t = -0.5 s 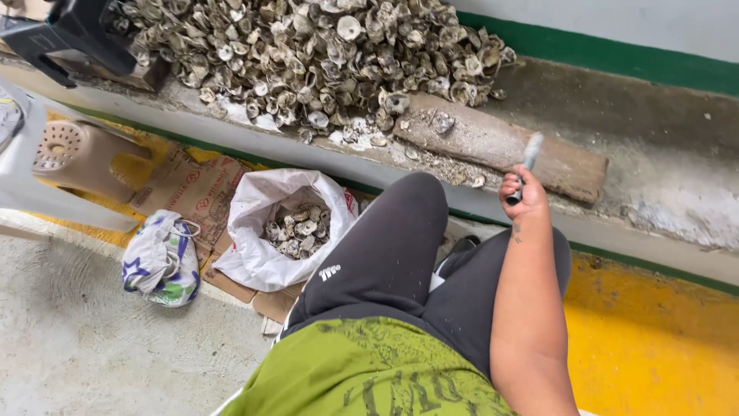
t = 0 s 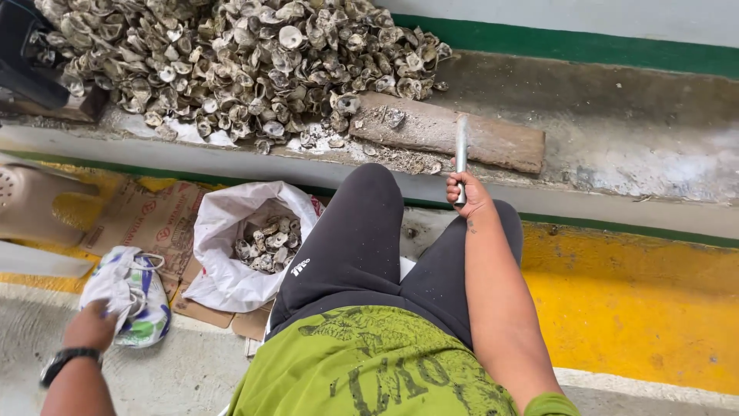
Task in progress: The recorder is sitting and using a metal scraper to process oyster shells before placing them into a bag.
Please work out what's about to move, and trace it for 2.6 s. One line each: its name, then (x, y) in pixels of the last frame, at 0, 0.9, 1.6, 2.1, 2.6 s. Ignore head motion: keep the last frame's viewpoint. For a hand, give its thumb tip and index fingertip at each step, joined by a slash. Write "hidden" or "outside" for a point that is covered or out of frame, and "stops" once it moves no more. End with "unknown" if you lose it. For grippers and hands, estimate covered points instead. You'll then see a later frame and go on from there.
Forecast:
metal scraper rod: (461, 159) (420, 135) (428, 136) (432, 135) (435, 134)
left hand: (126, 314)/(112, 303) (185, 318)/(176, 310) (134, 320)/(85, 302) (156, 318)/(135, 310) (164, 322)/(145, 316)
right hand: (453, 173)/(452, 159) (415, 163)/(409, 180) (410, 168)/(413, 171) (414, 167)/(417, 170) (418, 167)/(419, 169)

